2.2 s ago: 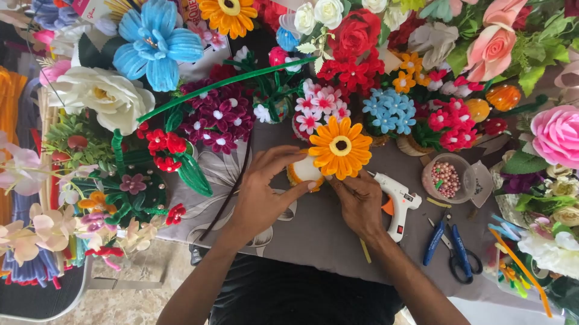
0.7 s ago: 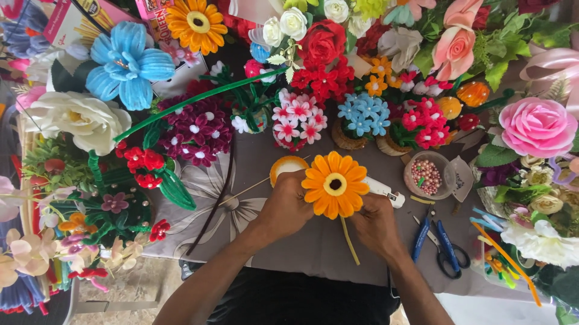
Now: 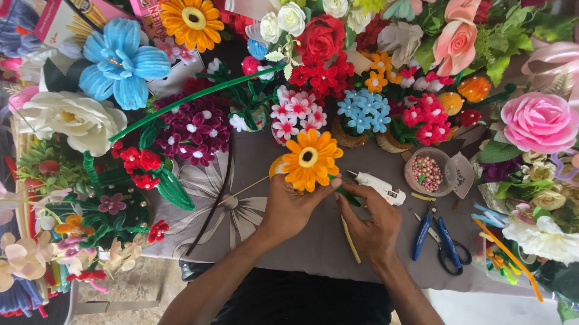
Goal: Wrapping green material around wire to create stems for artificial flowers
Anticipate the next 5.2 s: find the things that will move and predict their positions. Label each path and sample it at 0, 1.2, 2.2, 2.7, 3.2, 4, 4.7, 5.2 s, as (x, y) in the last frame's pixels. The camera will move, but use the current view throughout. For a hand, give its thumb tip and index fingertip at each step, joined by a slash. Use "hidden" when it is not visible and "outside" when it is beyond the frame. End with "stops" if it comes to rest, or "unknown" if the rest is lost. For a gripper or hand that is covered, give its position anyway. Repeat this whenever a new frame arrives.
orange pipe-cleaner flower with green stem: (311, 162) (300, 166) (245, 182) (241, 185) stops
long green pipe cleaner: (195, 95) (195, 95) (195, 95) (195, 95) (195, 90) (366, 170) (371, 241) (360, 248)
left hand: (343, 176)/(334, 183) (328, 182)/(331, 179) (261, 215)/(269, 211) (270, 223)/(274, 219) (252, 233)/(260, 228) (294, 242)/(295, 213) (311, 251)/(317, 245) (323, 206)/(331, 211)
right hand: (341, 194)/(344, 187) (341, 196)/(342, 195) (295, 230)/(292, 216) (250, 145)/(258, 155) (217, 86)/(218, 87) (358, 178)/(358, 187) (396, 224)/(386, 224) (389, 239)/(384, 237)

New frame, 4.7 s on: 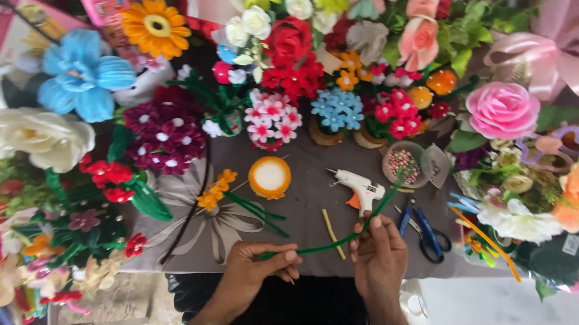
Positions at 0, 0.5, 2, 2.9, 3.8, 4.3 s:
long green pipe cleaner: (353, 237) (342, 245) (342, 248) (341, 245) (340, 244) (337, 242)
left hand: (294, 252)/(300, 246) (302, 207)/(311, 211) (334, 189)/(335, 192) (329, 184)/(329, 186) (326, 184)/(328, 184) (331, 189)/(333, 192)
right hand: (376, 219)/(367, 219) (369, 233)/(365, 232) (347, 230)/(342, 235) (350, 229)/(343, 228) (345, 226)/(341, 223) (338, 209)/(338, 202)

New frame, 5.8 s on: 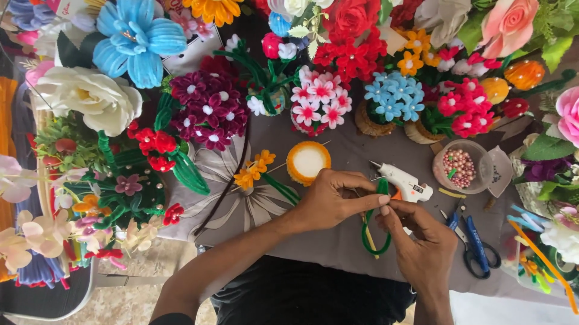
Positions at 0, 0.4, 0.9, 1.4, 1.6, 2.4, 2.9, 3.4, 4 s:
long green pipe cleaner: (375, 252) (377, 251) (372, 234) (365, 216) (363, 219) (385, 194) (383, 184) (377, 177) (380, 160)
left hand: (384, 198)/(386, 194) (382, 193)/(382, 196) (364, 168)/(372, 164) (339, 143)/(349, 139) (339, 143)/(349, 139) (382, 198)/(388, 181) (382, 212)/(392, 191) (382, 190)/(385, 186) (379, 186)/(380, 182)
right hand: (387, 210)/(385, 202) (386, 206)/(385, 199) (398, 206)/(396, 199) (404, 221)/(400, 212) (398, 229)/(395, 217) (438, 189)/(440, 180) (438, 183)/(444, 177) (416, 189)/(417, 183) (385, 205)/(388, 195)

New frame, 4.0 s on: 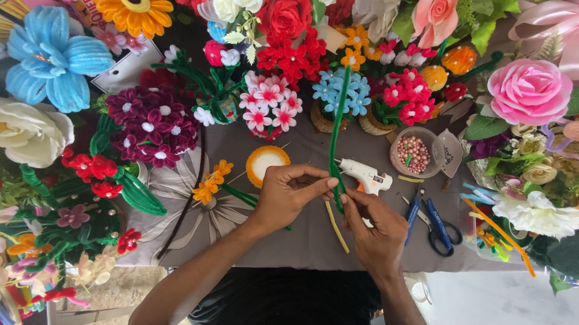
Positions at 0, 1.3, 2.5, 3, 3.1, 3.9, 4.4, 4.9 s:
long green pipe cleaner: (333, 158) (334, 162) (319, 154) (312, 153) (312, 154) (311, 153) (313, 152) (320, 151)
left hand: (334, 184)/(335, 179) (333, 184)/(334, 176) (323, 170)/(324, 168) (318, 168)/(320, 166) (317, 167)/(318, 165) (317, 167)/(319, 166) (318, 167)/(320, 165) (321, 170)/(326, 165)
right hand: (343, 201)/(345, 192) (343, 202)/(343, 192) (332, 202)/(349, 178) (329, 195)/(344, 179) (328, 196)/(339, 182) (327, 202)/(343, 189) (326, 202)/(338, 190) (325, 209)/(338, 190)

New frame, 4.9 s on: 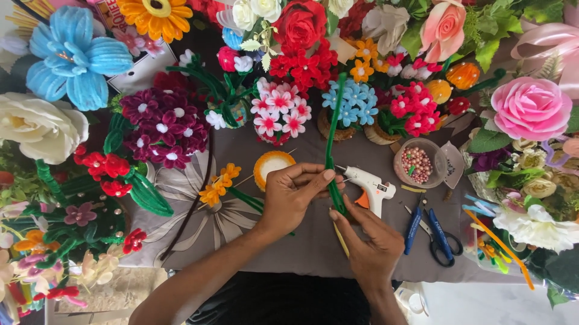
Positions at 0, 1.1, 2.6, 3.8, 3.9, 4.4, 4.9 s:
long green pipe cleaner: (329, 158) (354, 175) (358, 176) (365, 181) (363, 181) (360, 179) (359, 179)
left hand: (330, 176)/(334, 171) (347, 187)/(351, 190) (348, 189)/(351, 192) (352, 195)/(356, 198) (353, 195)/(355, 198) (350, 192)/(354, 193) (353, 192)/(355, 193)
right hand: (331, 215)/(345, 197) (353, 185)/(352, 184) (356, 183)/(355, 180) (356, 187)/(354, 188) stops

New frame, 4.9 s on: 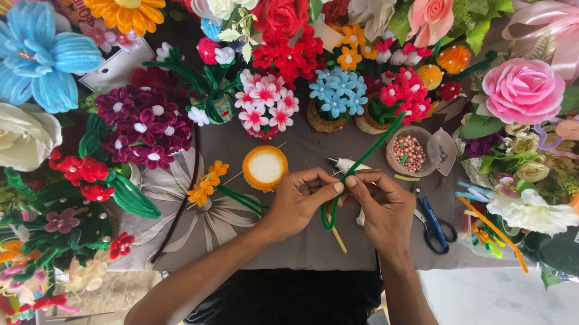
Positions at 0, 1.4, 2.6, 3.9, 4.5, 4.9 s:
long green pipe cleaner: (350, 172) (364, 189) (366, 193) (400, 180) (404, 176) (404, 175)
left hand: (345, 185)/(346, 186) (339, 199)/(339, 205) (338, 201)/(339, 205) (336, 203)/(339, 205) (334, 199)/(341, 176) (333, 192)/(342, 181)
right hand: (348, 177)/(347, 179) (346, 199)/(345, 189) (349, 200)/(346, 196) (399, 180)/(394, 177) (384, 178)/(383, 172) (384, 177)/(383, 172)

